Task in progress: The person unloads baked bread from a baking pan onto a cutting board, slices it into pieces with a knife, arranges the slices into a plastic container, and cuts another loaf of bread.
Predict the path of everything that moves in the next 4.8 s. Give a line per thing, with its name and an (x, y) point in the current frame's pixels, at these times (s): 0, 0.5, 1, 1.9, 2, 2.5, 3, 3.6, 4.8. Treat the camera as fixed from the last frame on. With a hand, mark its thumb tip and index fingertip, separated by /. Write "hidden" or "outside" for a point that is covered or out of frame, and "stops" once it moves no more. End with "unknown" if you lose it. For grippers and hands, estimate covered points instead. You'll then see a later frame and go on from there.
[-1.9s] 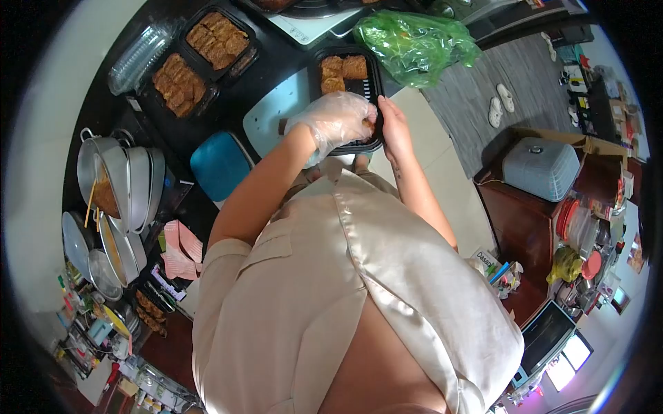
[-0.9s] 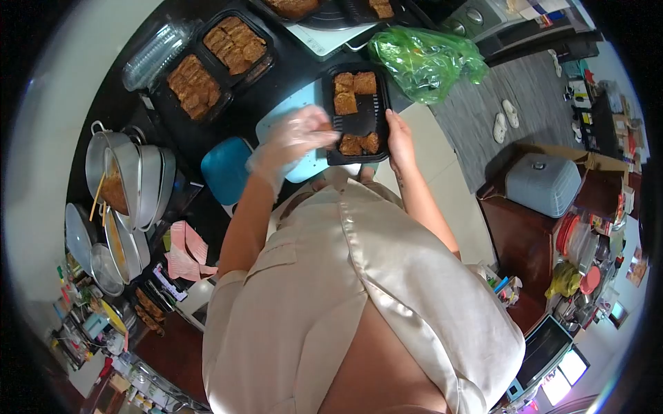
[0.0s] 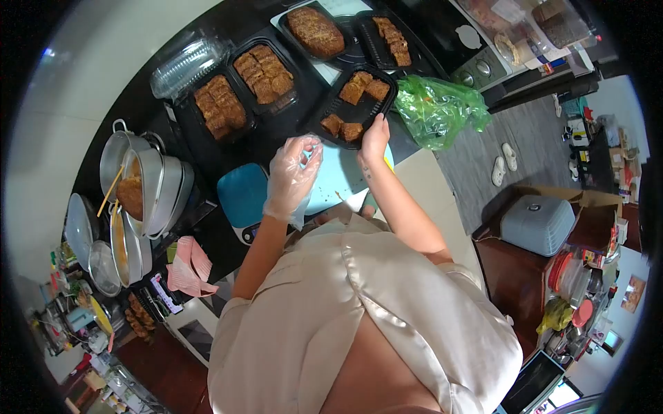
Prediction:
black plastic container: (352, 107) (349, 106) (356, 75) (345, 83) stops
yellow-handled knife: (388, 162) (388, 162) (388, 162) (388, 162) (388, 162) (388, 162) (388, 162) hidden (349, 166)
brown bread loaf: (131, 193) (131, 193) (131, 193) (131, 193) (131, 193) (137, 189) (135, 189) (159, 161) (333, 157)
left hand: (320, 151)/(316, 142) (306, 159)/(303, 154) (297, 168)/(295, 164) (271, 161)/(266, 149) (240, 159)/(233, 147) (140, 202)/(127, 205) (142, 201)/(133, 193) (159, 172)/(138, 155) (329, 155)/(315, 168)
right hand: (384, 115)/(371, 108) (380, 115)/(370, 108) (382, 84)/(378, 83) (375, 104)/(367, 107) (373, 111)/(365, 112) (205, 154)/(202, 148) (135, 169)/(132, 165) (277, 124)/(280, 113) (361, 180)/(369, 182)

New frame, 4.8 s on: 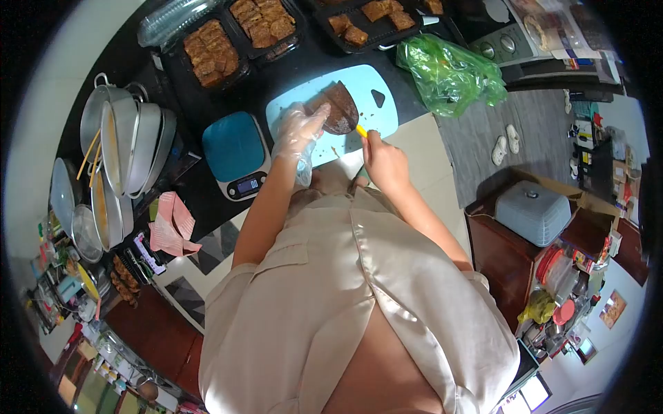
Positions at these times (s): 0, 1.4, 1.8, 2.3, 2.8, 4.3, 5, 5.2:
yellow-handled knife: (350, 120) (356, 138) (369, 140) (383, 122) (351, 134) (339, 133) (341, 144) (326, 117)
brown bread loaf: (333, 109) (336, 110) (332, 114) (326, 132) (332, 120) stops
left hand: (329, 106)/(312, 119) (324, 114)/(305, 115) (311, 125)/(294, 109) (321, 140)/(320, 116) (336, 129)/(327, 110) (328, 133)/(321, 115) (323, 136)/(316, 117) (323, 137)/(317, 119)
right hand: (362, 137)/(371, 140) (363, 163)/(371, 165) (377, 163)/(385, 167) (388, 148)/(393, 155) (357, 157)/(366, 161) (344, 154)/(354, 159) (346, 164)/(355, 172) (337, 150)/(347, 157)

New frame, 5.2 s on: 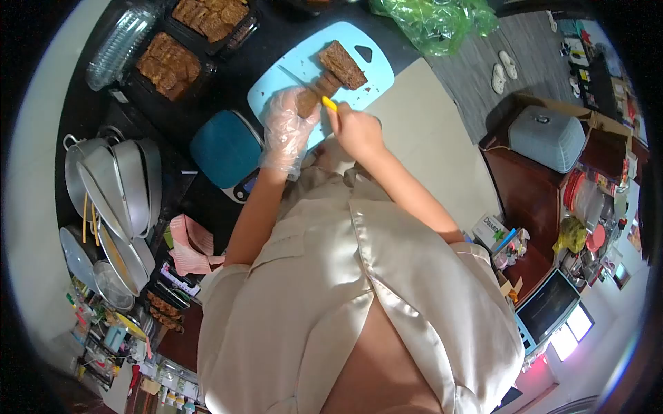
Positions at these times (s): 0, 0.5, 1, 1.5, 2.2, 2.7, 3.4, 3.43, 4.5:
yellow-handled knife: (313, 89) (340, 122) (331, 119) (309, 103) (332, 128) (311, 113) (322, 121) (326, 124) (331, 129)
left hand: (317, 109)/(304, 93) (316, 107)/(301, 91) (311, 115)/(295, 96) (311, 118)/(297, 99) (310, 122)/(291, 103) (307, 121)/(291, 104) (310, 123)/(295, 104) (310, 123)/(296, 104) (300, 125)/(280, 107)
right hand: (336, 120)/(348, 123) (352, 140)/(364, 144) (344, 138)/(356, 143) (325, 128)/(337, 131) (346, 150)/(358, 151) (328, 133)/(341, 136) (333, 140)/(347, 141) (337, 142)/(350, 143) (347, 147)/(359, 150)

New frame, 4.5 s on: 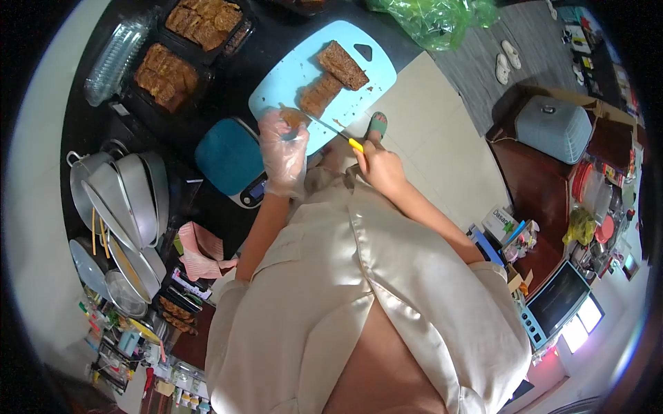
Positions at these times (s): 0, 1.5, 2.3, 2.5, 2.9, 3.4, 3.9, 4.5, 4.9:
yellow-handled knife: (335, 130) (404, 92) (377, 80) (377, 83) (376, 88) (369, 89) (376, 97) (356, 89) (372, 101)
brown bread loaf: (317, 97) (350, 73) (346, 77) (349, 77) (351, 73) (348, 83) (346, 83) stops
left hand: (302, 128)/(281, 111) (334, 68)/(350, 48) (357, 88)/(332, 71) (360, 83)/(340, 67) (359, 80)/(341, 67) (356, 89)/(341, 73) (354, 90)/(336, 72) (351, 97)/(335, 82) (350, 97)/(331, 82)
right hand: (351, 148)/(364, 150) (416, 117)/(419, 134) (399, 99)/(409, 103) (400, 103)/(411, 107) (392, 104)/(401, 107) (390, 109)/(402, 112) (391, 112)/(402, 116) (380, 111)/(393, 113) (388, 116)/(398, 118)

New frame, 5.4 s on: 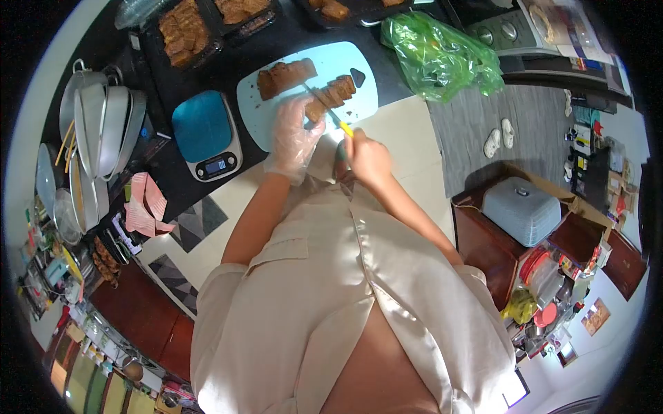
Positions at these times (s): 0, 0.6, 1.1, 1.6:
yellow-handled knife: (330, 113) (340, 124) (323, 114) (335, 128)

